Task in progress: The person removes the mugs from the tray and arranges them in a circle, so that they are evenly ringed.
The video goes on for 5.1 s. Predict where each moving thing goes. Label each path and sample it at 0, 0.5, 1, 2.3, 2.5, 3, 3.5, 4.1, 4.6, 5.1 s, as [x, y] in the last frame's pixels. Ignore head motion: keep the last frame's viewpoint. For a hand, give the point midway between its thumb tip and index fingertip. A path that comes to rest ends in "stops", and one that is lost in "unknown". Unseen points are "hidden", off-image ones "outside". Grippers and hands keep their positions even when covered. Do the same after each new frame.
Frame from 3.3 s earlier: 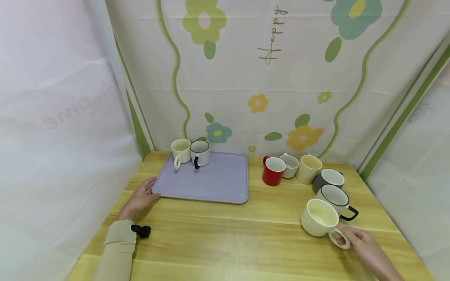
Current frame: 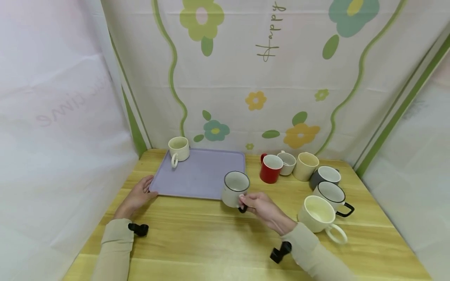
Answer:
white mug with black rim and handle: [236, 189] [273, 201] [287, 206] stops
cream mug with loop handle: [179, 148] [179, 148] [179, 148] [179, 148] [179, 148] [179, 148] [179, 148] [179, 148] [176, 159] [184, 173]
right hand: [238, 202] [271, 220] [282, 223] [290, 224] [279, 208] [216, 179] [185, 161] [169, 164] [171, 170] [177, 182]

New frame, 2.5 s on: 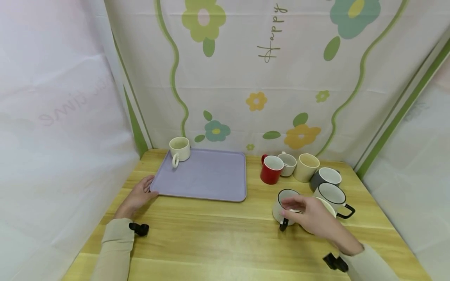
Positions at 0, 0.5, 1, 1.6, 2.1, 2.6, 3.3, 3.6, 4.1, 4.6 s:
cream mug with loop handle: [180, 149] [180, 149] [180, 149] [180, 149] [177, 159] [185, 173] [245, 177] [261, 181] [271, 186] [274, 186]
right hand: [280, 209] [217, 179] [186, 161] [170, 164] [171, 170] [178, 182] [226, 183] [242, 185] [251, 188] [253, 186]

